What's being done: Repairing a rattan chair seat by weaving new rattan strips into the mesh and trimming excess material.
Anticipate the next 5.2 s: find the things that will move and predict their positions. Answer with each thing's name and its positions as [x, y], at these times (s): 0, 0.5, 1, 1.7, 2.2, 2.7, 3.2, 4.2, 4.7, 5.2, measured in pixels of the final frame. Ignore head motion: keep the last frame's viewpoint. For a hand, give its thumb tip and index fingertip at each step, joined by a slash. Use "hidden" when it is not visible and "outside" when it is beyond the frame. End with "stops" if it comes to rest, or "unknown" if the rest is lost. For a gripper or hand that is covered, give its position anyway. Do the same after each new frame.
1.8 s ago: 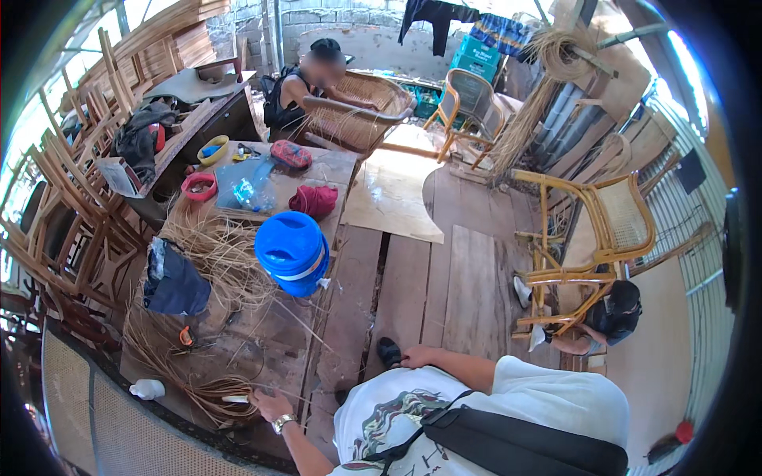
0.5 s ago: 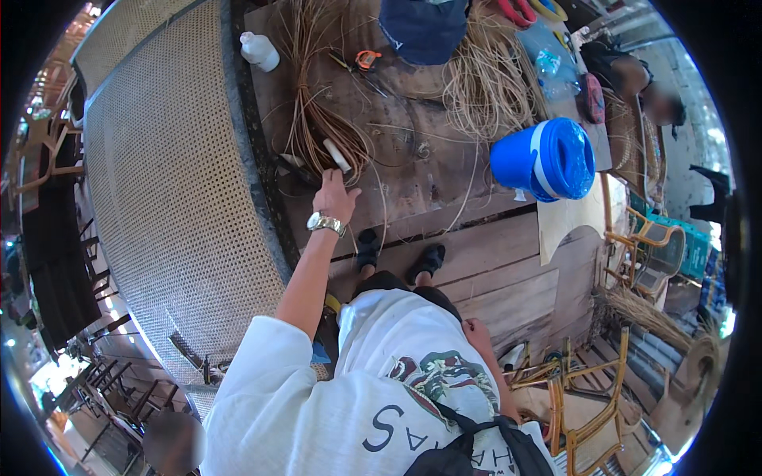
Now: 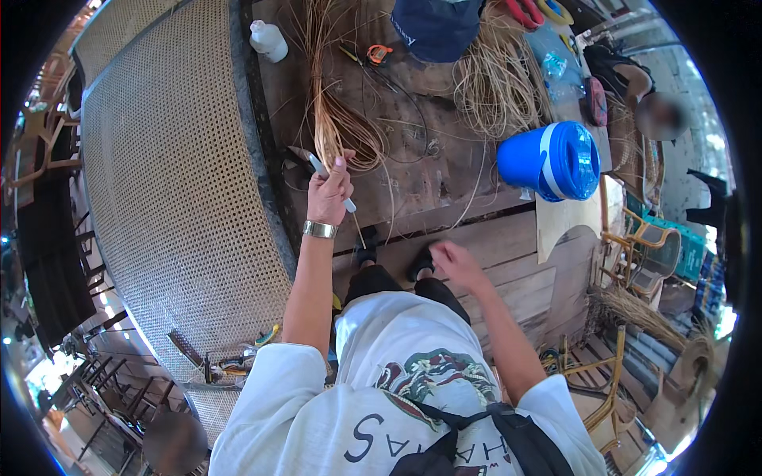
bundle of brown rattan strips: [330, 117] [323, 120] [326, 122] [325, 120] [323, 111] [324, 112] [307, 124] [335, 112] stops
single thin rattan strip: hidden hidden hidden hidden hidden hidden hidden [450, 324] [490, 356] [488, 302]
slim gray metal blade: [331, 182] [320, 198] [319, 204] [307, 175] [317, 166] [309, 163] hidden hidden hidden [487, 278]
left hand: [343, 158]/[355, 157] [329, 173]/[335, 169] [331, 179]/[330, 180] [329, 170]/[321, 172] [338, 153]/[335, 164] [328, 158]/[331, 167] [298, 156]/[313, 148] [413, 277]/[403, 258] unknown
right hand: [434, 252]/[432, 253] [341, 162]/[345, 158] [348, 162]/[346, 158] [340, 165]/[340, 167] [345, 163]/[345, 165] [352, 165]/[351, 167] [462, 365]/[460, 371] [467, 355]/[467, 351] [463, 332]/[460, 328] [482, 310]/[481, 302]

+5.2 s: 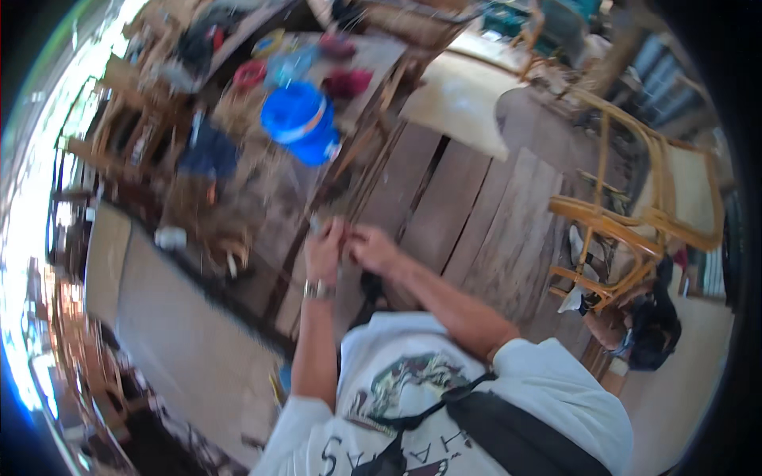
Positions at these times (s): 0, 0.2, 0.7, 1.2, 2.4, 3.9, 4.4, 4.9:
single thin rattan strip: [346, 236] [358, 235] [361, 241] [339, 234] [235, 203] [286, 216] [287, 217] [297, 224]
slim gray metal blade: [316, 226] [310, 230] [275, 223] [268, 233] hidden [267, 215] [261, 223] [292, 229]
left hand: [340, 222]/[347, 225] [324, 210]/[330, 212] [280, 203]/[286, 207] [279, 207]/[280, 208] [156, 182]/[165, 186] [277, 212]/[278, 212] [261, 218]/[266, 220] [289, 231]/[291, 236]
right hand: [347, 244]/[336, 242] [381, 250]/[380, 254] [493, 304]/[497, 308] [483, 282]/[490, 269] [303, 225]/[308, 229] [303, 230]/[298, 224] [307, 227]/[314, 229] [303, 228]/[317, 232]

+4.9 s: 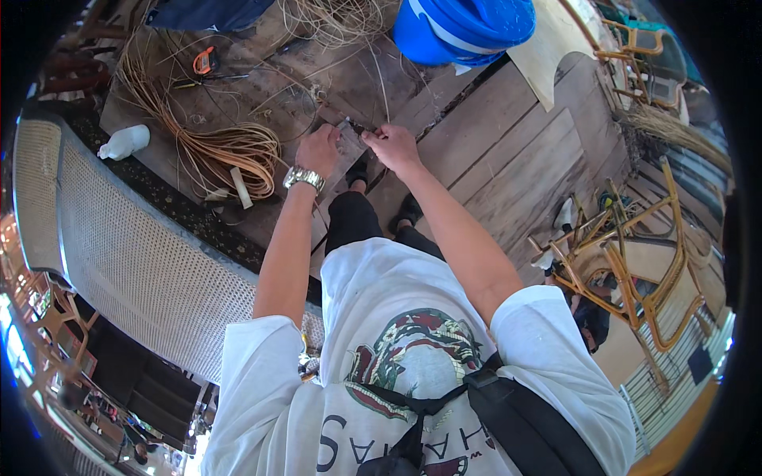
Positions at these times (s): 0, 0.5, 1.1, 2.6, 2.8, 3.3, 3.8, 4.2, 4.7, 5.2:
single thin rattan strip: [349, 123] [383, 149] [361, 128] [348, 182] [401, 190] [445, 221] [413, 223] [370, 189] [312, 68] [303, 84]
slim gray metal blade: [338, 129] [331, 121] [335, 120] hidden hidden hidden hidden hidden hidden [314, 106]
left hand: [335, 132]/[332, 136] [329, 126]/[325, 129] [330, 124]/[327, 126] [153, 146]/[153, 153] [274, 166]/[270, 162] [403, 233]/[393, 233] [405, 227]/[396, 223] [242, 169]/[234, 165] [155, 49]/[139, 52] [334, 106]/[336, 111]
right hand: [362, 136]/[375, 142] [439, 197]/[442, 205] [379, 149]/[382, 137] [477, 215]/[478, 216] [478, 204]/[478, 201] [555, 235]/[557, 232] [435, 231]/[425, 208] [472, 216]/[472, 216] [370, 129]/[374, 131] [353, 126]/[358, 124]

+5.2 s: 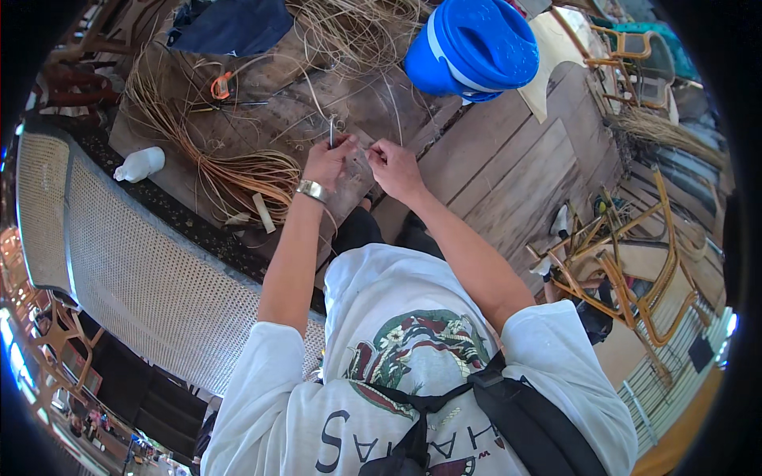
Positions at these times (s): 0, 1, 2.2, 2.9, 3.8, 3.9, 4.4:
single thin rattan strip: [321, 113] [312, 105] [356, 151] [353, 145] [365, 153] [383, 164] [393, 170]
slim gray metal blade: [332, 134] hidden [346, 149] [350, 151] [352, 149] [354, 148] [348, 148]
left hand: [352, 135]/[352, 139] [317, 129]/[319, 135] [344, 151]/[341, 157] stops
right hand: [370, 154]/[374, 153] [386, 172]/[388, 169] [378, 169]/[383, 166] [380, 164]/[386, 165] [390, 168]/[393, 179] [418, 190]/[419, 200] [426, 206]/[430, 180]

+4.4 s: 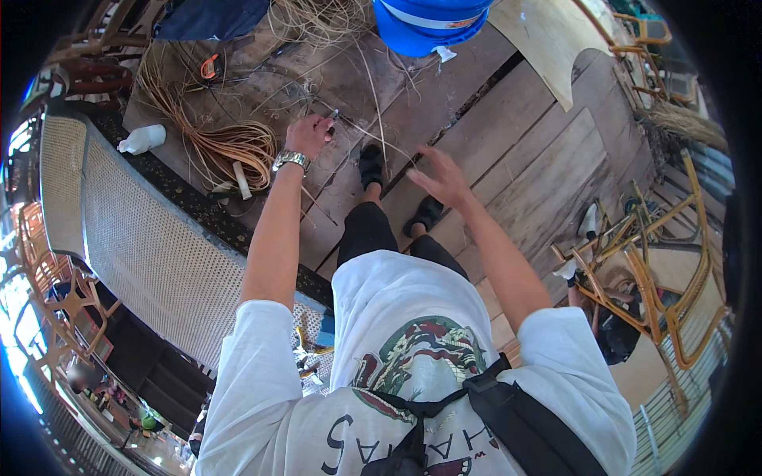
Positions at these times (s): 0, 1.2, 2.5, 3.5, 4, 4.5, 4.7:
single thin rattan strip: [379, 140] [440, 217] [260, 224] [290, 224] [362, 158] [318, 154] [299, 162]
slim gray metal blade: [331, 119] hidden [267, 262] [302, 266] [358, 201] [330, 205] [309, 205]
white-handled knife: [242, 178] [242, 178] [241, 180] [308, 158] [401, 177] [341, 167] [315, 160]
left hand: [329, 120]/[326, 128] [399, 206]/[387, 197] [276, 248]/[282, 243] [312, 252]/[316, 249] [369, 197]/[366, 194] [339, 195]/[338, 200] [313, 192]/[316, 196]
right hand: [413, 178]/[423, 152] [511, 269]/[513, 267] [246, 170]/[253, 150] [317, 164]/[314, 157] [372, 159]/[373, 175] [317, 150]/[330, 171] [301, 148]/[303, 163]

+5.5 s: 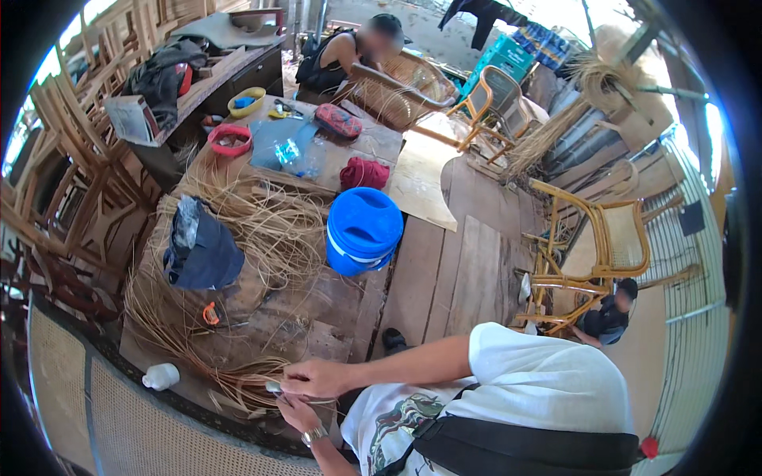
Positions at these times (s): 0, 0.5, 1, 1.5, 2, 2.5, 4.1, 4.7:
single thin rattan strip: [281, 395] [292, 381] [398, 350] [451, 300] [472, 320] [432, 320] [471, 275] [488, 297]
slim gray metal blade: [286, 402] [295, 401] [216, 378] [297, 349] [366, 320] [416, 296] [455, 256] [477, 283]
white-handled knife: [281, 387] [282, 319] stops
left hand: [292, 392]/[291, 393] [302, 387]/[302, 390] [206, 354]/[205, 353] [431, 248]/[428, 240] [474, 321]/[476, 311] [434, 298]/[429, 298] [469, 257]/[467, 260] [489, 282]/[481, 287]
right hand: [284, 384]/[292, 388] [288, 367]/[287, 362] [480, 336]/[479, 338] [494, 362]/[497, 359] [475, 322]/[469, 320] [441, 331]/[441, 332] [472, 282]/[465, 282] [495, 300]/[488, 299]

